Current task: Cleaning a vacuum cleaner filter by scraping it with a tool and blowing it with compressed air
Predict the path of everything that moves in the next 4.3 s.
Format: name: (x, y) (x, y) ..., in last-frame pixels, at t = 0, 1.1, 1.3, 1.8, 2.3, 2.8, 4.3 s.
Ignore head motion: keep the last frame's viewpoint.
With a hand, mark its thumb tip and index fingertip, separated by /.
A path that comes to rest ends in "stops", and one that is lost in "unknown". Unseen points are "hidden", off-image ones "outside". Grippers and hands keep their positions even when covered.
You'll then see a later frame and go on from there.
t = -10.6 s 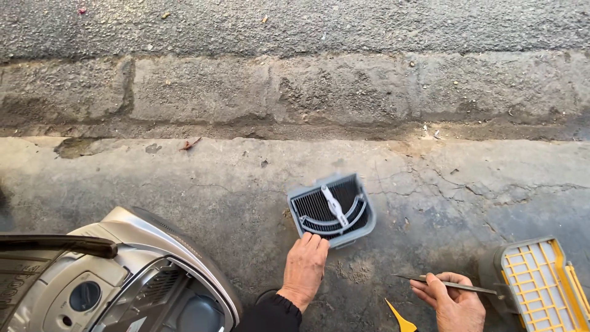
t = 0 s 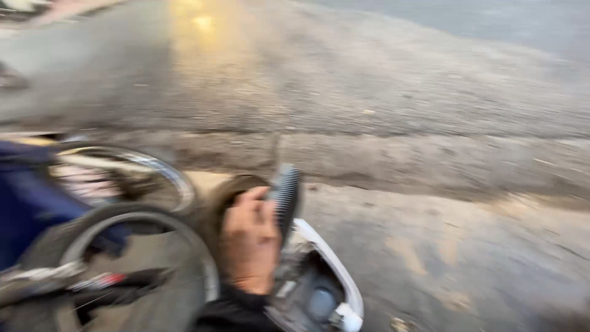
gray pleated vacuum filter: (286, 198) (340, 217) (341, 206) (338, 207) (333, 208) (338, 217) (331, 222)
metal air blow gun: hidden hidden (435, 284) (422, 329) outside outside outside
left hand: (267, 202)/(267, 191) (327, 217)/(325, 216) (323, 216)/(321, 211) (314, 221)/(314, 216) (309, 219)/(306, 216) (314, 224)/(308, 222) (305, 228)/(303, 226)

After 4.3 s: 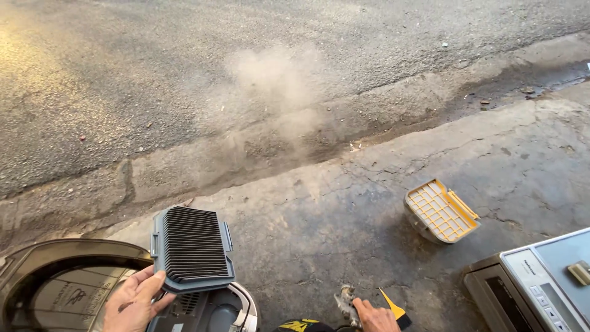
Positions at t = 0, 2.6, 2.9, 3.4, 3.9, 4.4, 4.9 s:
gray pleated vacuum filter: (194, 248) (223, 239) (246, 215) (273, 195) (276, 197) (290, 204) (293, 209)
metal air blow gun: (349, 305) (384, 258) (375, 262) (325, 226) (318, 209) (320, 225) (323, 226)
left hand: (161, 271)/(162, 269) (195, 253)/(208, 250) (221, 236)/(225, 229) (281, 213)/(272, 213) (286, 208)/(280, 210) (306, 216)/(298, 223) (310, 219)/(307, 225)
right hand: (349, 327)/(358, 309) (379, 270)/(387, 267) (363, 271)/(366, 289) (314, 236)/(317, 245) (309, 213)/(314, 222) (313, 231)/(326, 234) (316, 233)/(332, 235)

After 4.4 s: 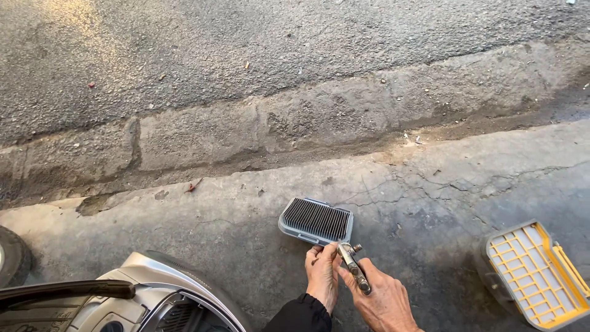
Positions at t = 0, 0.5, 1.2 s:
metal air blow gun: (353, 265) (356, 264) (369, 238)
left hand: (336, 243)/(324, 247) (340, 247)/(334, 252) (342, 246)/(335, 252)
right hand: (343, 273)/(360, 278) (347, 273)/(367, 278) (356, 241)/(363, 260)

